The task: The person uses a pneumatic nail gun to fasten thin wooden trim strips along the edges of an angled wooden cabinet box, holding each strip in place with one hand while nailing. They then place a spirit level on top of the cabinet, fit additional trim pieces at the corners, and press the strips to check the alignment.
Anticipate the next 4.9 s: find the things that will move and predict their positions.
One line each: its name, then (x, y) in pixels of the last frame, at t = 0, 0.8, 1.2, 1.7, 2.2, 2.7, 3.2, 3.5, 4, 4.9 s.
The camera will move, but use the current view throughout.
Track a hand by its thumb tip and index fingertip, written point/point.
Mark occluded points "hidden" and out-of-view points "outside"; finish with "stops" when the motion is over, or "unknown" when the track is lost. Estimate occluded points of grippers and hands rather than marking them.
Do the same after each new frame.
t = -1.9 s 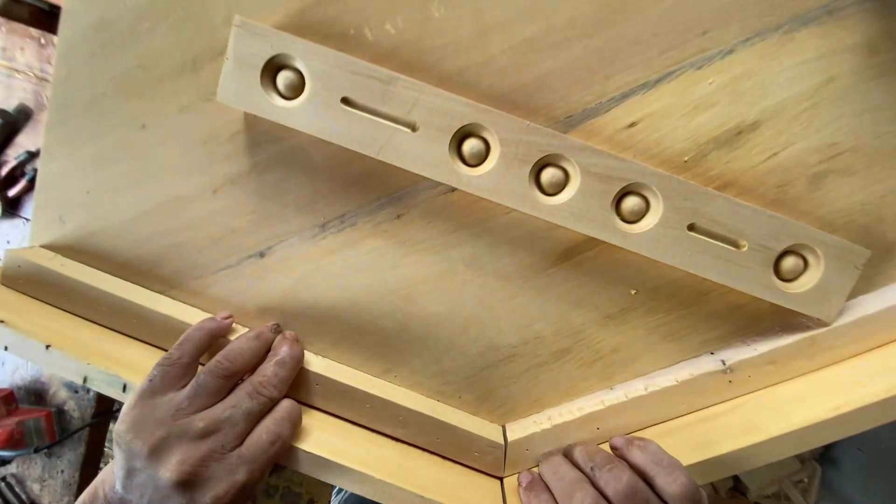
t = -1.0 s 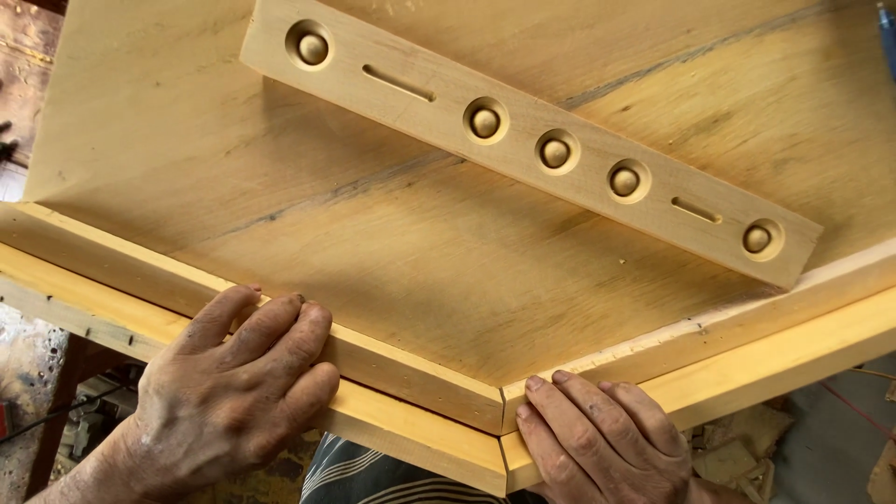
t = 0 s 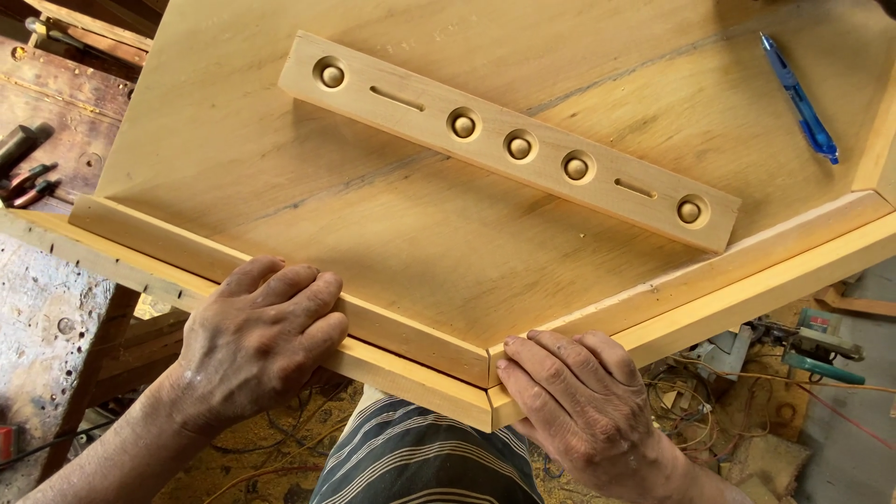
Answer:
carved wooden trim strip with nails: (231, 311) (235, 291) (214, 280) (174, 292) (173, 278) (173, 277) (181, 274) (170, 280) (161, 293) (201, 411)
left hand: (335, 341)/(326, 318) (343, 353)/(331, 317) (344, 375)/(329, 308) (345, 381)/(316, 307) (184, 294)/(127, 232) (186, 301)/(147, 231) (202, 316)/(161, 234) (192, 321)/(160, 222) (218, 341)/(215, 270) (184, 408)/(219, 340)
right hand: (497, 406)/(504, 364) (502, 417)/(497, 373) (493, 445)/(491, 388) (338, 396)/(398, 340) (329, 386)/(374, 338) (268, 351)/(303, 305) (266, 330)/(280, 282) (250, 345)/(270, 282) (235, 356)/(249, 299) (244, 472)/(250, 326)

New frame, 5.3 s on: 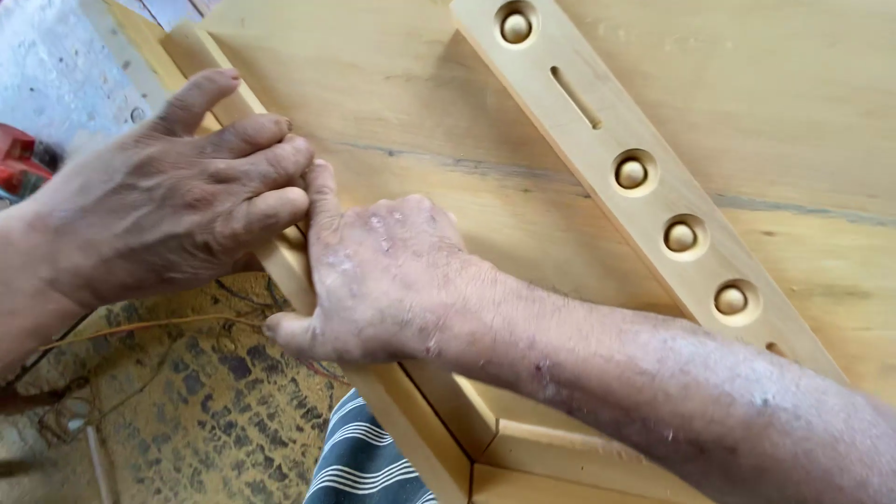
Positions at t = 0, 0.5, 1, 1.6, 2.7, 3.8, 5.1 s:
carved wooden trim strip with nails: (287, 266) (225, 263) (256, 256) (252, 241) (257, 260) (260, 272) (287, 231)
left hand: (259, 214)/(297, 196) (218, 237)/(224, 214) (234, 207)/(257, 191) (256, 263)/(251, 199) (335, 408)/(331, 383) (309, 416)/(307, 397) (337, 402)/(340, 392)
right hand: (274, 328)/(333, 161) (238, 325)/(275, 167) (240, 318)/(294, 156) (318, 354)/(343, 312) (335, 364)/(313, 253) (331, 378)/(332, 266) (313, 354)/(310, 241)

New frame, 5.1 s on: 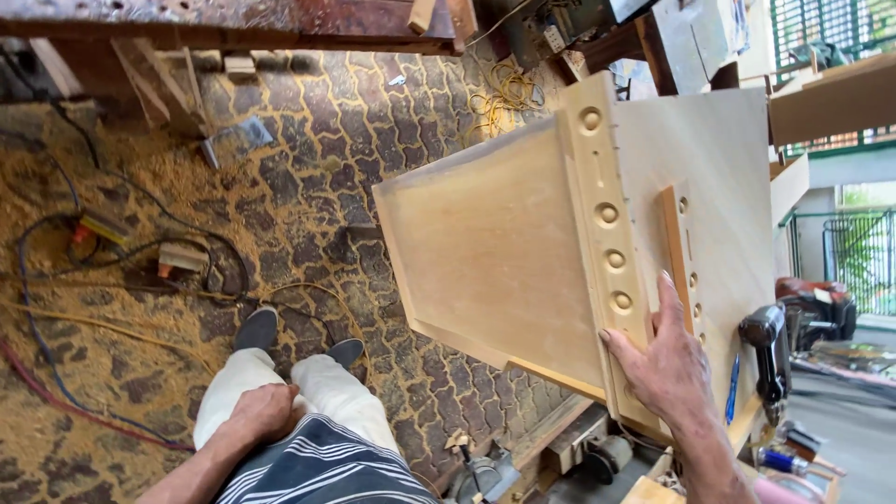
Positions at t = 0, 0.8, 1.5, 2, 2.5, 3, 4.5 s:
carved wooden trim strip with nails: (613, 256) (606, 254) (693, 424) (811, 431) (812, 388) (800, 371) (787, 408)
black pneumatic nail gun: (770, 357) (770, 357) (770, 357) (770, 357) (770, 357) (757, 357) (863, 324)
left hand: (301, 410)/(291, 400) (308, 407)/(299, 390) (680, 503)/(676, 430) (807, 455)/(779, 436) (814, 400)/(787, 387) (807, 388)/(775, 378) (788, 416)/(776, 416)
right hand: (605, 336)/(672, 276) (610, 329)/(660, 292) outside/(679, 481) outside outside/(772, 496) (730, 380)/(746, 356) (711, 403)/(710, 392)

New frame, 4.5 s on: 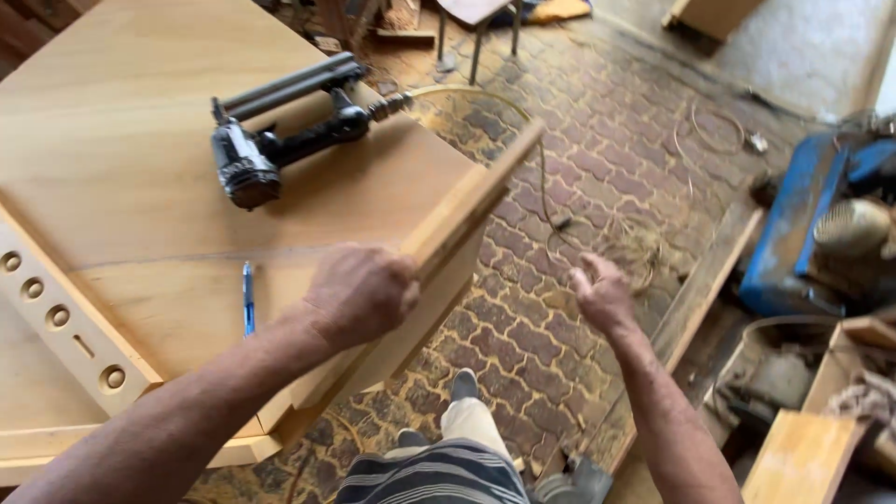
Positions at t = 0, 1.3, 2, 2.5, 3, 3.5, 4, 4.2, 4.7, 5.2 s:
carved wooden trim strip with nails: (417, 269) (424, 245) (428, 246) (430, 250) (437, 248) (504, 222) (516, 218) (521, 214) stops
left hand: (414, 282)/(394, 294) (281, 397)/(228, 374) (237, 366)/(234, 379) (238, 370)/(227, 382) (237, 371)/(235, 382) (257, 374)/(249, 384) (285, 402)/(245, 401) (294, 411)/(245, 402) (293, 400)/(252, 399) (291, 491)/outside
right hand: (570, 268)/(581, 249) (399, 317)/(394, 287) (417, 298)/(388, 263) (416, 311)/(396, 278) (455, 287)/(399, 239) (528, 204)/(501, 181) (538, 192)/(511, 175) (543, 187)/(517, 171) (555, 184)/(524, 170) (545, 192)/(500, 161)

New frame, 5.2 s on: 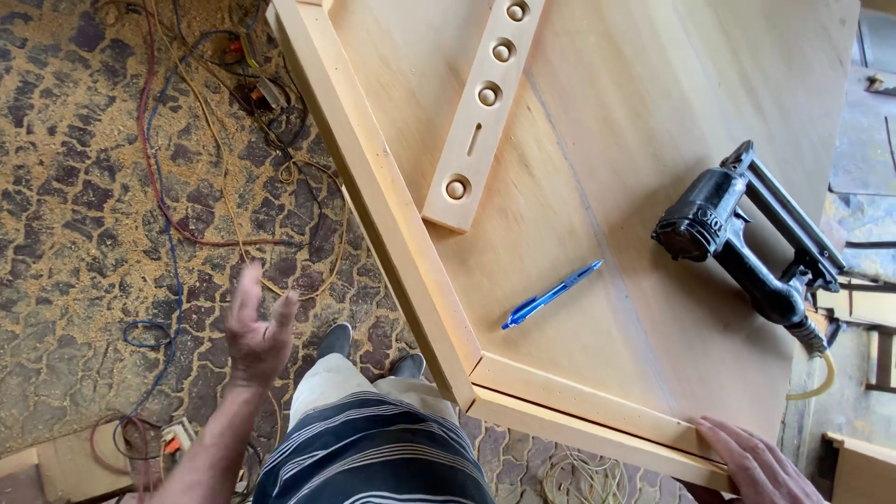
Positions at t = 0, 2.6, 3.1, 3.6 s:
carved wooden trim strip with nails: (658, 455) (655, 412) (664, 414) (658, 428)
right hand: (692, 478)/(708, 421) (664, 450)/(698, 407) (661, 446)/(693, 403) (661, 453)/(692, 411)

